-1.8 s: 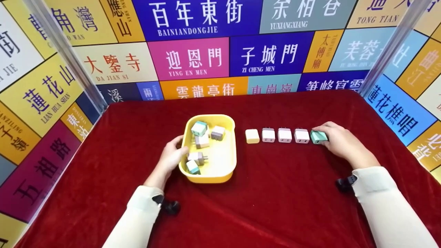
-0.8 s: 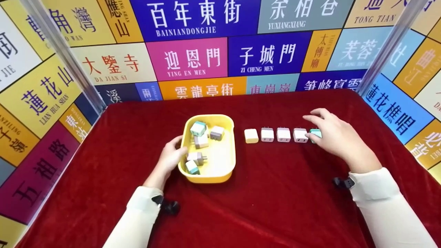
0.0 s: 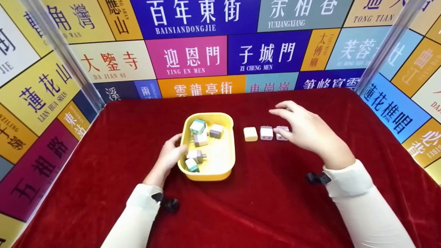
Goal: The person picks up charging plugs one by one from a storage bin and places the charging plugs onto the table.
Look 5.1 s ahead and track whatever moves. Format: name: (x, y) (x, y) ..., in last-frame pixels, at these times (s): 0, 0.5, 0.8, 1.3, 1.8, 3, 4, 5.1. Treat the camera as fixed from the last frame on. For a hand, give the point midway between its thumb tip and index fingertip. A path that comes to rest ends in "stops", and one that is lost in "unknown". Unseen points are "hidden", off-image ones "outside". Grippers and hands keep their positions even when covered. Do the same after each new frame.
right hand: (276, 118) (237, 119) (219, 126) (198, 146) (199, 152) (199, 156) (205, 151) (208, 153)

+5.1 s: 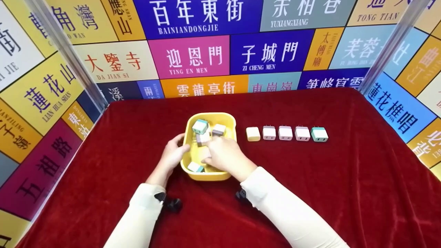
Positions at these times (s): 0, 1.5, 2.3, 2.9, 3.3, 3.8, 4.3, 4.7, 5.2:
pink and white charging plug: (205, 156) (210, 159) (210, 160) (209, 161) (211, 157) (224, 145) (242, 136) (251, 143) (256, 150)
right hand: (210, 153) (212, 154) (213, 154) (213, 155) (213, 152) (226, 143) (244, 134) (257, 142) (262, 150)

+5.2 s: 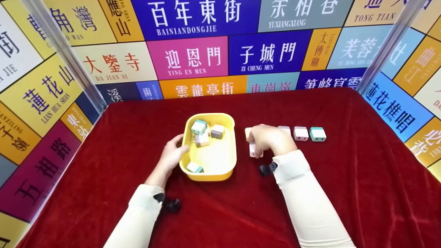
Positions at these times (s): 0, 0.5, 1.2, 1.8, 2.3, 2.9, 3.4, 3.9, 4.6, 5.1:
right hand: (261, 150) (259, 151) (256, 152) (256, 152) (255, 152) (255, 147) (248, 128) (216, 138) (197, 163) (203, 163)

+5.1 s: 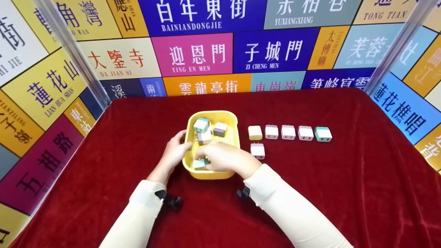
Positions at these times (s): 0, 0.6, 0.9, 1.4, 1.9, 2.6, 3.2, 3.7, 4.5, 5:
green and white charging plug: (201, 163) (209, 161) (208, 159) (208, 159) (211, 159) (214, 159) (214, 158) (218, 148) (235, 139) (249, 138)
right hand: (205, 160) (215, 157) (211, 153) (212, 159) (215, 155) (221, 155) (222, 154) (219, 148) (234, 139) (249, 136)

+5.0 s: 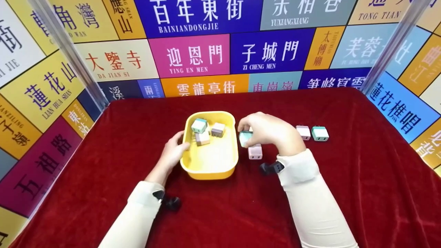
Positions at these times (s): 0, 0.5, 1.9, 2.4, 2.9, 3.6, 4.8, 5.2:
green and white charging plug: (246, 138) (259, 143) (271, 148) stops
right hand: (246, 136) (260, 141) (274, 145) (274, 147) (275, 148) (274, 148) (259, 121) (244, 117)

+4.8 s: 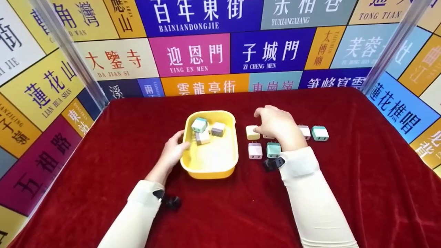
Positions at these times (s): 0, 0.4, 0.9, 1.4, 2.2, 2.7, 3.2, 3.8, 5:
gray and white charging plug: (218, 129) (218, 129) (218, 129) (218, 129) (218, 130) (220, 132) hidden hidden (209, 154)
right hand: (259, 121) (244, 117) (219, 122) (209, 135) (215, 142) (215, 143) (221, 143) (220, 147) (215, 148)

